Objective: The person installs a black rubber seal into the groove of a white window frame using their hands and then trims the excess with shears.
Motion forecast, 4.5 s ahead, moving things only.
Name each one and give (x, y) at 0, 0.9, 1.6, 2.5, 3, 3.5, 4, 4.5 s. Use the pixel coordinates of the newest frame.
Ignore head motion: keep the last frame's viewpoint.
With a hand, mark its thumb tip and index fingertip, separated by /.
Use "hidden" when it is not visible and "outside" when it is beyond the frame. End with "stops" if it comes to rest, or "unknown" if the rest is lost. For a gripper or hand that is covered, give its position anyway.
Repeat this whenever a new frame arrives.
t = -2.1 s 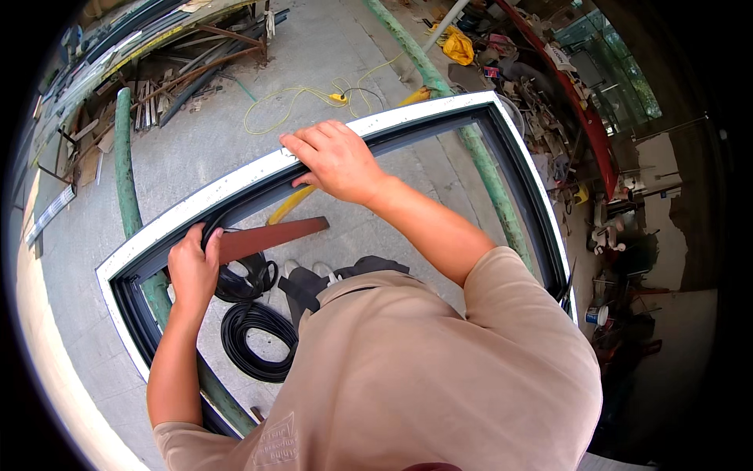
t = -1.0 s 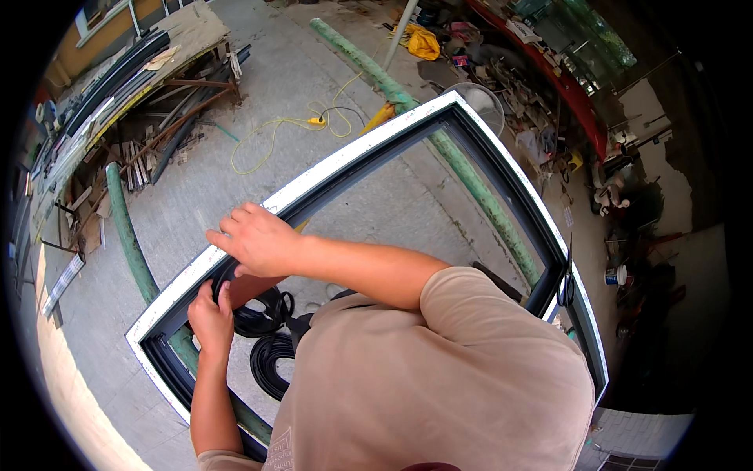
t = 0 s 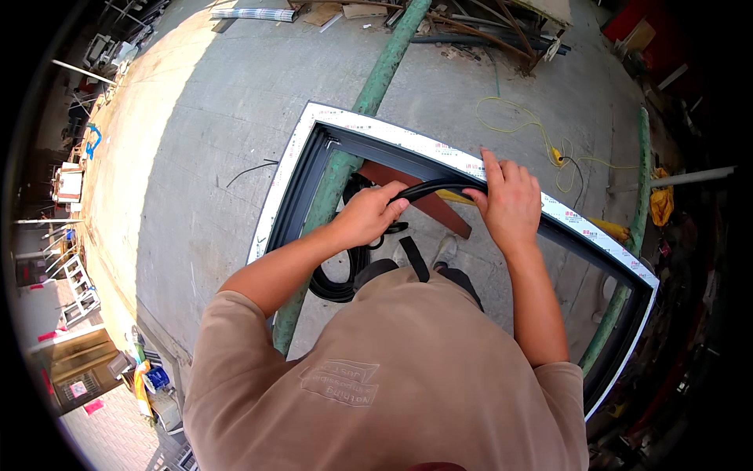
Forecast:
black rubber seal strip: (421, 188) (423, 166) (425, 167) (427, 167) (430, 165) (428, 169) (423, 165) (406, 175)
left hand: (406, 203)/(404, 197) (414, 173)/(399, 171) (421, 173)/(407, 171) (419, 169)/(405, 169) (421, 170)/(405, 170) (420, 172)/(405, 172) (420, 176)/(405, 171) (402, 195)/(391, 191)
right hand: (468, 193)/(483, 152) (465, 191)/(486, 145) (447, 177)/(457, 137) (451, 179)/(459, 133) (466, 186)/(471, 140) (448, 185)/(455, 132) (437, 170)/(426, 120) (442, 158)/(427, 111)

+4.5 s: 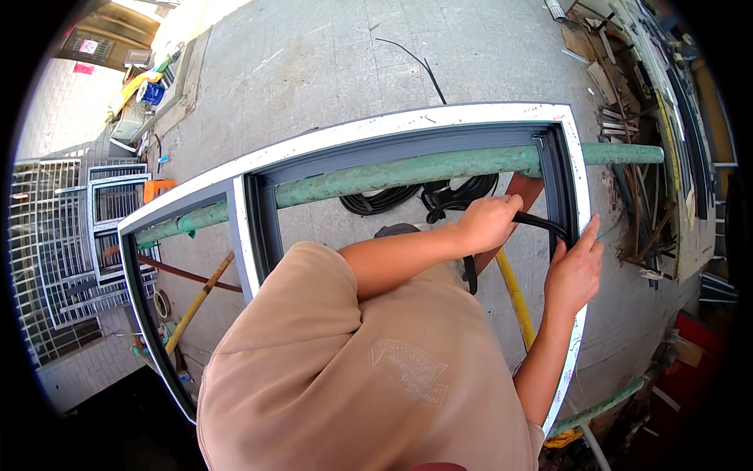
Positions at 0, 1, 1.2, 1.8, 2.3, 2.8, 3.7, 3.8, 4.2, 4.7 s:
black rubber seal strip: (535, 220) (500, 215) (490, 211) (529, 169) (550, 165) (550, 179) stops
left hand: (512, 223)/(511, 212) (468, 218)/(472, 231) (458, 207)/(459, 228) (490, 168)/(493, 157) (523, 158)/(521, 147) (536, 177)/(528, 166) (539, 176)/(529, 164) stops
right hand: (564, 246)/(599, 217) (566, 237)/(600, 213) (565, 238)/(600, 215) (558, 241)/(596, 218) (556, 243)/(595, 222) (556, 246)/(595, 225) (561, 230)/(592, 228) (563, 229)/(592, 228) (560, 226)/(591, 229) (556, 227)/(586, 231)

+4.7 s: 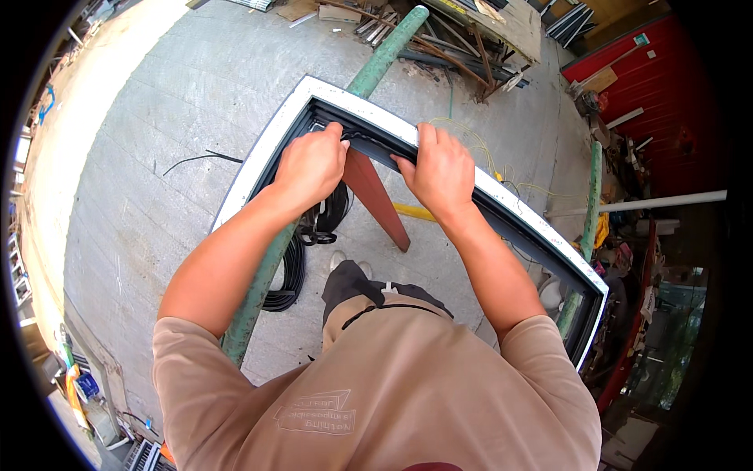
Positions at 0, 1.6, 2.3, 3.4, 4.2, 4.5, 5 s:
black rubber seal strip: (356, 135) (346, 133) (339, 131) (324, 173) (314, 136) stops
left hand: (345, 145)/(331, 145) (342, 136)/(327, 140) (341, 138)/(328, 129) (329, 208)/(333, 211) (312, 171)/(294, 158) (312, 164)/(298, 152) (321, 160)/(307, 148)
right hand: (400, 162)/(423, 136) (362, 144)/(385, 124) (354, 132)/(363, 101) (348, 127)/(353, 107) (349, 140)/(363, 107) stops

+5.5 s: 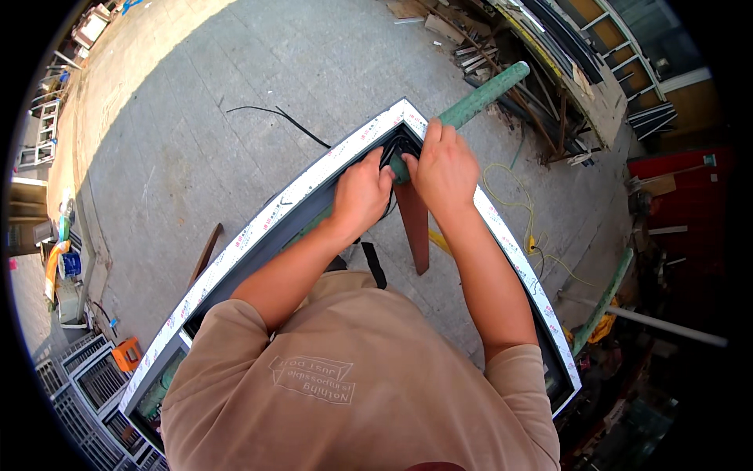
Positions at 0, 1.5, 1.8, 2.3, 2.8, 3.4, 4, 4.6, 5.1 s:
black rubber seal strip: (392, 146) (352, 130) (338, 133) (334, 132) (345, 140) (372, 155) (385, 143) (385, 133) (383, 130)
black-handled shears: hidden outside outside outside outside (486, 455) (573, 362) (562, 242) (550, 237)
left hand: (383, 170)/(380, 151) (357, 133)/(351, 122) (352, 118)/(345, 113) (347, 116)/(340, 112) (353, 136)/(348, 125) (376, 168)/(377, 161) (387, 149)/(383, 156) (393, 138)/(375, 152) (391, 132)/(376, 143)
right hand: (412, 158)/(434, 138) (503, 252)/(520, 243) (545, 423)/(553, 427) outside outside outside (556, 364)/(568, 365) (545, 252)/(561, 246) (539, 250)/(554, 241)

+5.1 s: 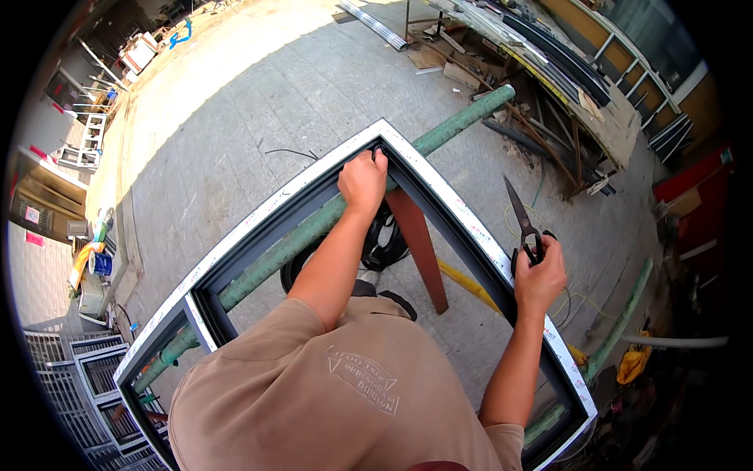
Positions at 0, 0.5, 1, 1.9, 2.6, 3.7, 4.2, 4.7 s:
black rubber seal strip: (375, 151) (375, 152) (372, 160) (381, 186) (386, 194) stops
black-handled shears: (525, 226) (525, 226) (531, 227) (394, 257) (387, 258) (396, 256) (394, 210) (401, 188)
left hand: (380, 151)/(371, 163) (380, 152)/(372, 163) (374, 163)/(367, 168) (369, 207)/(374, 207) (378, 220)/(378, 200) (375, 215)/(377, 200) (378, 206)/(385, 189) (374, 210)/(383, 190)
right hand: (527, 251)/(541, 240) (527, 250)/(541, 239) (531, 252)/(545, 241) (385, 267)/(405, 283) (382, 268)/(402, 288) (395, 273)/(417, 291) (422, 239)/(442, 275) (427, 214)/(464, 239)

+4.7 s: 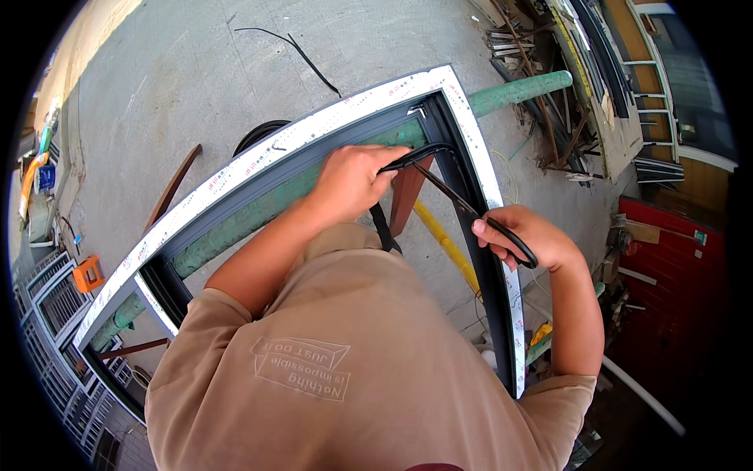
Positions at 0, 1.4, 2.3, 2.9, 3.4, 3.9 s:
black-handled shears: (473, 213) (482, 190) (478, 195) (468, 169) (445, 158) (433, 186)
right hand: (469, 224)/(488, 252) (481, 204)/(516, 221) (475, 217)/(518, 222) (440, 205)/(455, 206) (406, 170)/(420, 173) (391, 204)/(413, 200)

